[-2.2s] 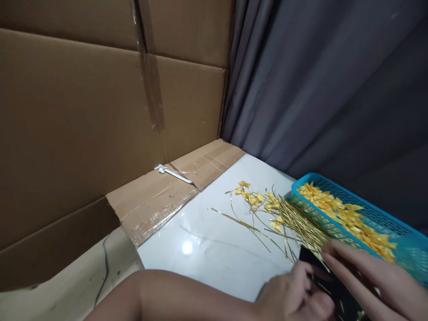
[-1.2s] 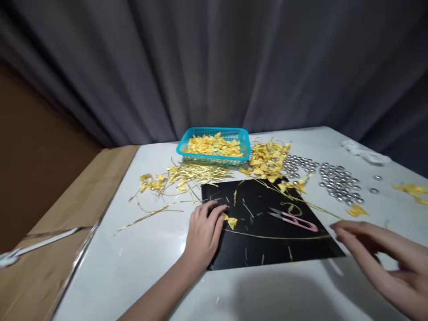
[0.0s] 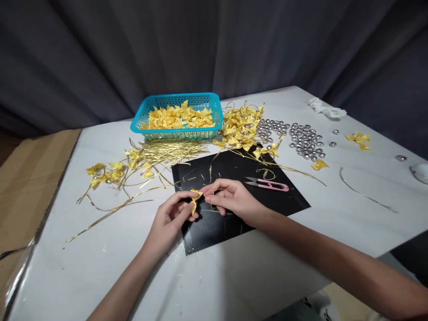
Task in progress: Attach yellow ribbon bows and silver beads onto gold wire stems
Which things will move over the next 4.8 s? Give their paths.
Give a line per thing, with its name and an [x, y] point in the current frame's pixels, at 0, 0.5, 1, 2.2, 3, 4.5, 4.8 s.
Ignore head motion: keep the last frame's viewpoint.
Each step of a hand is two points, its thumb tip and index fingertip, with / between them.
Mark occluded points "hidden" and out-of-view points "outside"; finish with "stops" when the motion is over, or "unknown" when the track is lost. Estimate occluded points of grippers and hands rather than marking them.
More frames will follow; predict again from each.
yellow ribbon bow: [195, 199] [199, 205] [197, 202] [202, 206] [200, 209] [200, 215] [200, 215]
left hand: [197, 202]/[198, 196] [202, 209]/[204, 198] [202, 213]/[200, 193] [203, 215]/[201, 207] [202, 217]/[204, 199] [204, 216]/[207, 207] [204, 216]/[207, 206]
right hand: [204, 197]/[207, 196] [202, 197]/[206, 197] [204, 196]/[208, 194] [216, 188]/[212, 186] [214, 192]/[213, 181] [211, 208]/[205, 211] [211, 209]/[205, 212]

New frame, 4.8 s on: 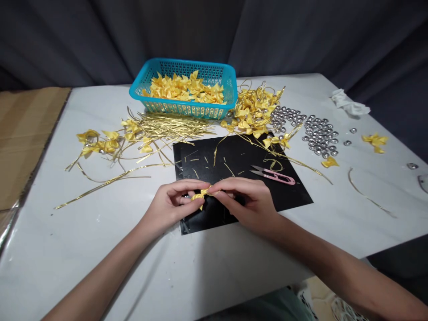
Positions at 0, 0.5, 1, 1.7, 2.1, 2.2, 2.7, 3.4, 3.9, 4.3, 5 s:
gold wire stem: hidden hidden hidden hidden hidden hidden hidden hidden [209, 199] [224, 188] [223, 188]
right hand: [215, 192]/[208, 194] [216, 192]/[210, 194] [216, 191]/[209, 195] [216, 192]/[210, 194] [216, 191]/[210, 194] [216, 191]/[211, 194] [216, 191]/[210, 195] [217, 191]/[210, 194] [220, 201]/[210, 202] [220, 206]/[214, 210] [222, 203]/[217, 209]

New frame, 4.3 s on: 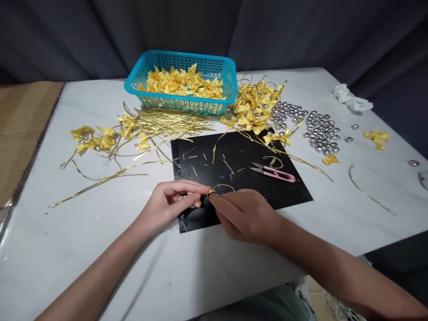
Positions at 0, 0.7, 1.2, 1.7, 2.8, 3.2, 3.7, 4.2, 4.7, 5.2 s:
yellow ribbon bow: [204, 193] [203, 193] [203, 197] [203, 202] [206, 187] [204, 189] [205, 190] [205, 191] [208, 192] [218, 200]
left hand: [202, 195]/[209, 191] [202, 194]/[208, 184] [204, 197]/[210, 190] [205, 198]/[211, 196] [205, 190]/[204, 195] [202, 189]/[201, 200] [203, 191]/[203, 202] [202, 190]/[199, 205] [200, 195]/[207, 201] [205, 203]/[210, 205]
right hand: [218, 204]/[213, 208] [221, 201]/[215, 207] [218, 204]/[211, 207] [212, 207]/[207, 207] [208, 196]/[209, 201] [209, 200]/[214, 211] [210, 199]/[217, 212] [208, 197]/[215, 211] [210, 197]/[213, 203] [204, 189]/[205, 193]

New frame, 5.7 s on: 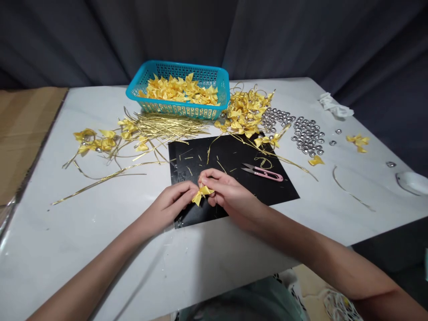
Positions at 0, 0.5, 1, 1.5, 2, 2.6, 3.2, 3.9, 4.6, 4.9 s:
yellow ribbon bow: [201, 193] [203, 194] [201, 189] [201, 180] [203, 192] [201, 202] [199, 202] [202, 205] hidden hidden
gold wire stem: hidden hidden [209, 177] hidden hidden [211, 190] [213, 181] [269, 169] [236, 186] [224, 192]
left hand: [199, 189]/[193, 205] [200, 192]/[196, 207] [196, 187]/[196, 201] [197, 189]/[197, 177] [204, 196]/[204, 193] [201, 193]/[199, 203] [201, 193]/[202, 201] [199, 198]/[201, 203] [210, 199]/[206, 215] [207, 198]/[207, 211]
right hand: [198, 178]/[201, 181] [203, 176]/[206, 178] [209, 161]/[214, 165] [207, 165]/[208, 169] [201, 177]/[203, 176] [206, 173]/[207, 173] [224, 152]/[226, 157] [412, 91]/outside [203, 191]/[200, 195] [316, 131]/[312, 131]

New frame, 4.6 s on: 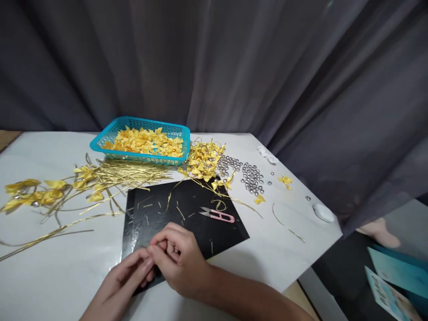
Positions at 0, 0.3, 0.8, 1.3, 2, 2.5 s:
gold wire stem: [186, 235] [176, 242] [176, 242] [162, 265] [157, 270] [155, 272]
silver bead: hidden hidden [256, 182] [163, 229] [158, 235] [156, 234]
left hand: [157, 255]/[155, 274] [156, 254]/[157, 268] [156, 254]/[159, 268] [141, 251]/[131, 280] [147, 249]/[135, 276] [147, 245]/[136, 275]
right hand: [151, 246]/[149, 251] [251, 178]/[249, 177] [248, 175]/[249, 177] [161, 229]/[160, 236] [159, 229]/[156, 242] [158, 228]/[153, 241]

